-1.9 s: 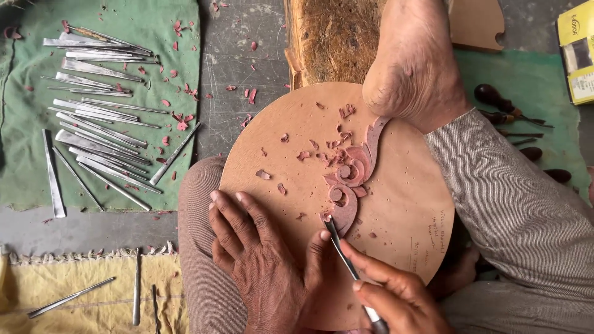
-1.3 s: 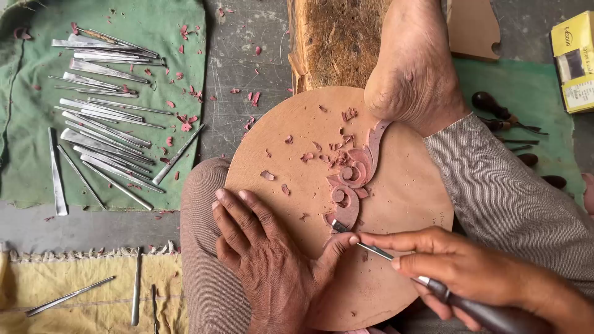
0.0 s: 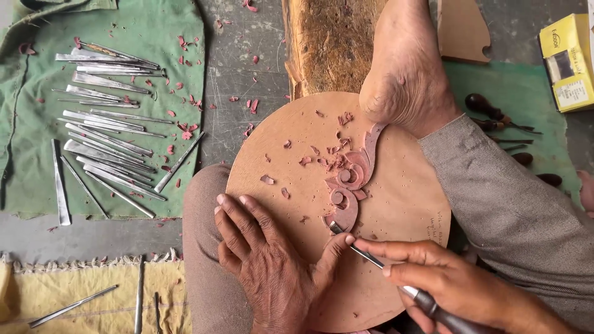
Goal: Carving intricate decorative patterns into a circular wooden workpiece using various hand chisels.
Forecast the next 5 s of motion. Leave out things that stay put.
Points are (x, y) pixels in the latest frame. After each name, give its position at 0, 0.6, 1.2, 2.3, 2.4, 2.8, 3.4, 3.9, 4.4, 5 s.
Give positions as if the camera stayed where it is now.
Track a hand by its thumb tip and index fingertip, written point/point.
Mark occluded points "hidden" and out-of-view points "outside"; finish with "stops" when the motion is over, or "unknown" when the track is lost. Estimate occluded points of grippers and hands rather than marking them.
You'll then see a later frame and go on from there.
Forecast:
dark-handled carving chisel: (420, 297) (352, 308) (400, 306) (389, 303) (370, 310) (388, 309) (370, 268) (393, 303) (394, 303) (378, 307)
left hand: (345, 237)/(240, 202) (320, 228)/(242, 199) (341, 238)/(239, 201) (333, 236)/(240, 201) (328, 234)/(240, 202) (324, 232)/(243, 201) (314, 234)/(243, 206) (336, 239)/(239, 204) (327, 235)/(240, 203) (327, 236)/(236, 205)
right hand: (390, 273)/(361, 247) (350, 278)/(333, 244) (378, 287)/(354, 256) (375, 285)/(349, 258) (362, 274)/(342, 245) (377, 285)/(354, 249) (357, 238)/(343, 199) (380, 289)/(354, 262) (381, 278)/(363, 242) (365, 282)/(346, 252)

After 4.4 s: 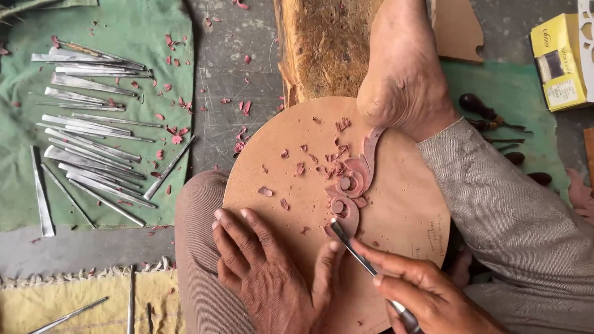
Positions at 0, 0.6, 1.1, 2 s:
dark-handled carving chisel: (399, 308) (383, 313) (397, 311) (395, 309)
right hand: (385, 284)/(365, 248) (369, 288)/(348, 258) (382, 294)/(357, 265) (372, 290)/(349, 259)

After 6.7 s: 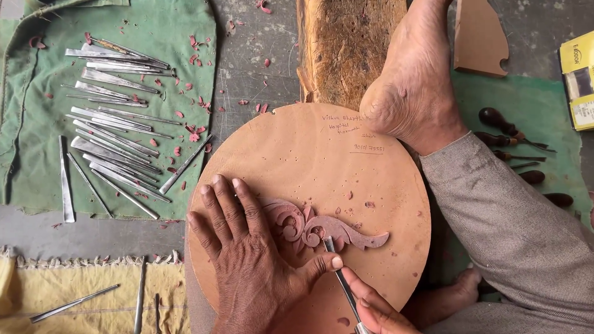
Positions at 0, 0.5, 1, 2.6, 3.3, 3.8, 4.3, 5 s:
dark-handled carving chisel: hidden hidden (406, 313) hidden hidden (394, 313) (431, 272) (376, 300)
left hand: (341, 260)/(231, 185) (344, 256)/(226, 186) (346, 246)/(222, 189) (348, 261)/(236, 184) (344, 249)/(232, 182) (345, 240)/(225, 184) (342, 232)/(227, 184) (349, 258)/(229, 182)

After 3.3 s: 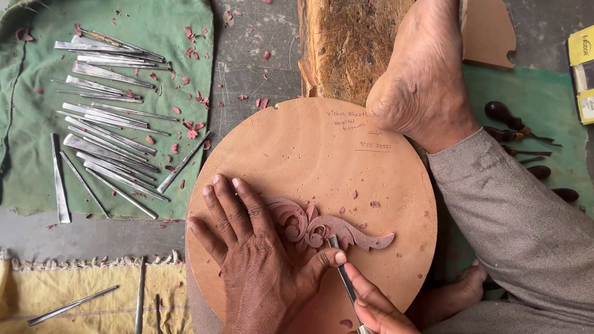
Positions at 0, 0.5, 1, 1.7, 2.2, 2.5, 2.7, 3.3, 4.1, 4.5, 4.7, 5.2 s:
dark-handled carving chisel: hidden (397, 316) (436, 276) (377, 300) (353, 310) (367, 304) (379, 299) (434, 278) (386, 307) (367, 319) (364, 320) (410, 297)
left hand: (347, 253)/(231, 185) (348, 245)/(224, 187) (346, 235)/(226, 187) (353, 263)/(228, 186) (345, 259)/(230, 190) (343, 256)/(230, 191) (346, 255)/(229, 191) (346, 234)/(224, 189) (333, 235)/(235, 181) (349, 256)/(229, 186) (348, 252)/(231, 185) (346, 237)/(227, 184)

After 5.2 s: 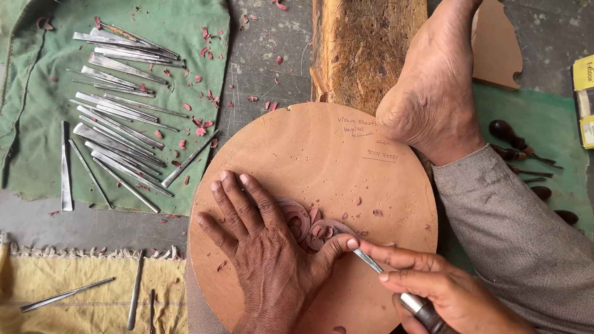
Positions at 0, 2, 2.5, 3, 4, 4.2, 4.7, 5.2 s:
dark-handled carving chisel: (414, 303) hidden hidden (363, 324) (371, 322) (383, 319) (380, 323) (409, 305)
left hand: (354, 240)/(239, 181) (351, 258)/(246, 175) (352, 260)/(244, 179) (349, 252)/(245, 180) (352, 252)/(241, 177) (349, 248)/(237, 177) (352, 252)/(236, 179) (349, 246)/(236, 179)

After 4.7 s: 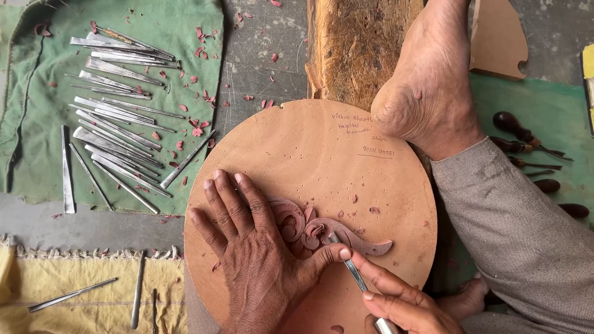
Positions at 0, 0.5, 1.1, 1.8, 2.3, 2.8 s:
dark-handled carving chisel: (381, 322) (409, 303) (405, 306) (410, 331) (370, 330) (337, 330)
left hand: (348, 250)/(232, 180) (346, 244)/(232, 179) (347, 245)/(232, 179) (309, 216)/(238, 179) (352, 262)/(240, 181) (348, 262)/(245, 185)
right hand: (377, 302)/(350, 267) (385, 282)/(351, 253) (381, 282)/(355, 256) (432, 321)/(403, 283) unknown

